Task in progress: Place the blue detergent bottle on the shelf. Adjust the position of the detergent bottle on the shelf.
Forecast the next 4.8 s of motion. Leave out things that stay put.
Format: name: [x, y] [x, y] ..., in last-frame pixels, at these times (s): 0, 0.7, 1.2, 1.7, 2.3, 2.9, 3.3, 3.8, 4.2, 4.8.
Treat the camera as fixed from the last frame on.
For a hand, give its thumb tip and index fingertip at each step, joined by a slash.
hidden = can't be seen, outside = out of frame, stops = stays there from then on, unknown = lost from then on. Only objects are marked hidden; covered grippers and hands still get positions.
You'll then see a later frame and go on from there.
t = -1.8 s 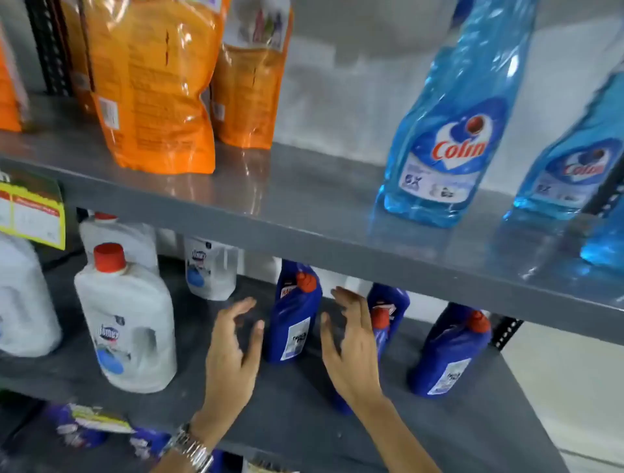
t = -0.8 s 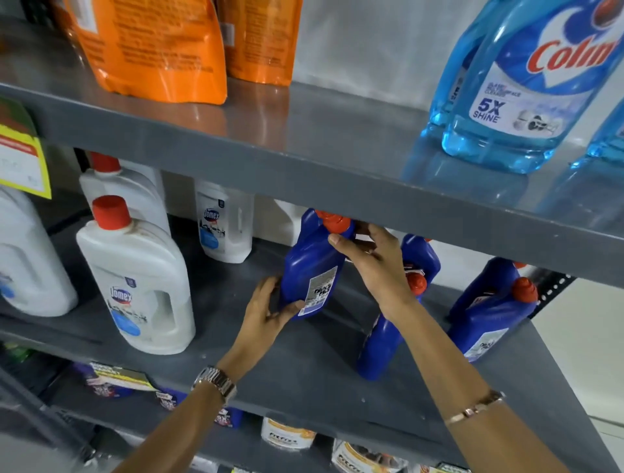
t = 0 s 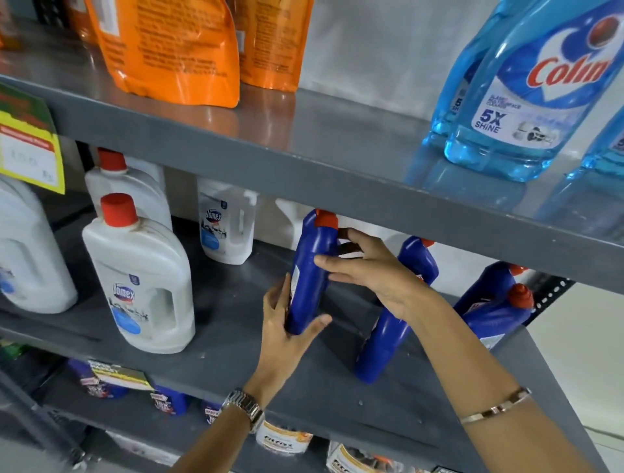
blue Harpic bottle: [311, 273] [306, 281] [301, 290] stops
blue Harpic bottle: [384, 337] [384, 337] [384, 337] [384, 337] [407, 333] [430, 329] [413, 318] [407, 308] [391, 329] [386, 328]
left hand: [327, 313]/[296, 273] [294, 311]/[286, 282] [290, 316]/[285, 289] [318, 351]/[302, 320] [391, 364]/[380, 334] [394, 354]/[355, 315] [418, 363]/[373, 309] [392, 345]/[378, 310] [377, 364]/[368, 327] [419, 406]/[442, 378]
right hand: [316, 258]/[319, 240] [297, 272]/[310, 257] [289, 279]/[309, 263] [392, 271]/[416, 243] [413, 308]/[423, 284] [444, 285]/[463, 280] [431, 314]/[424, 284] [405, 299]/[417, 272] [386, 318]/[400, 302] [494, 314]/[530, 301]

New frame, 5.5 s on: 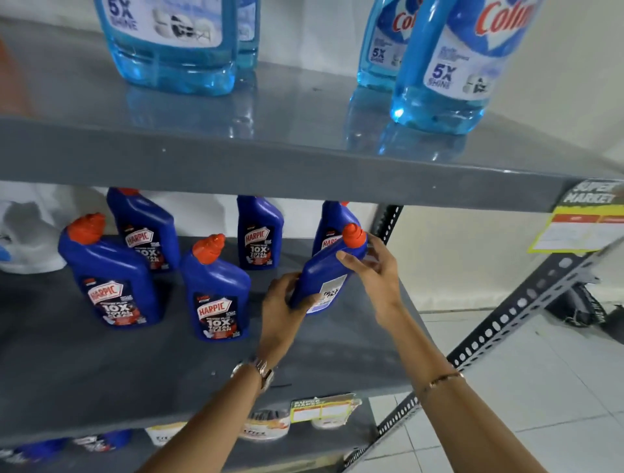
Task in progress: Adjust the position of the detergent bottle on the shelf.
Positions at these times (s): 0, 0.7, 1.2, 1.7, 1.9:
blue Harpic bottle: [327, 273] [335, 276] [331, 261] [331, 278] [328, 277]
left hand: [316, 296]/[306, 279] [345, 308]/[303, 273] [338, 296]/[319, 262] [324, 297]/[314, 270] [319, 301]/[305, 271]
right hand: [339, 256]/[353, 237] [341, 243]/[354, 236] [336, 260]/[337, 226] [322, 274]/[336, 247] [321, 274]/[336, 250]

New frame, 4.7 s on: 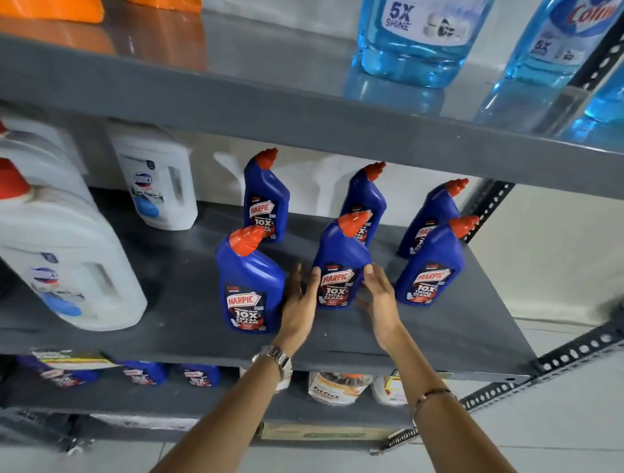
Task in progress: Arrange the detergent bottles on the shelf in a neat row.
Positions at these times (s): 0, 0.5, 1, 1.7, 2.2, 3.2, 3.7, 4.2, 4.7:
blue Harpic bottle: [341, 263] [342, 287] [342, 293] [340, 292] [340, 292] [340, 292] [340, 292] [348, 292] [376, 298]
blue Harpic bottle: [433, 263] [433, 263] [433, 263] [436, 263] [442, 289] [459, 305] [466, 307] stops
left hand: [316, 270]/[301, 259] [319, 297]/[320, 294] [319, 320]/[303, 305] [427, 269]/[424, 262] [428, 298]/[428, 291] [444, 336]/[434, 315] [343, 356]/[344, 338] [339, 318]/[319, 292] [368, 322]/[351, 296]
right hand: [363, 266]/[354, 261] [367, 293]/[361, 282] [376, 305]/[372, 290] [444, 285]/[445, 274] [451, 310]/[451, 298] [454, 344]/[459, 321] [388, 362]/[394, 336] [356, 320]/[363, 295] [384, 325]/[388, 301]

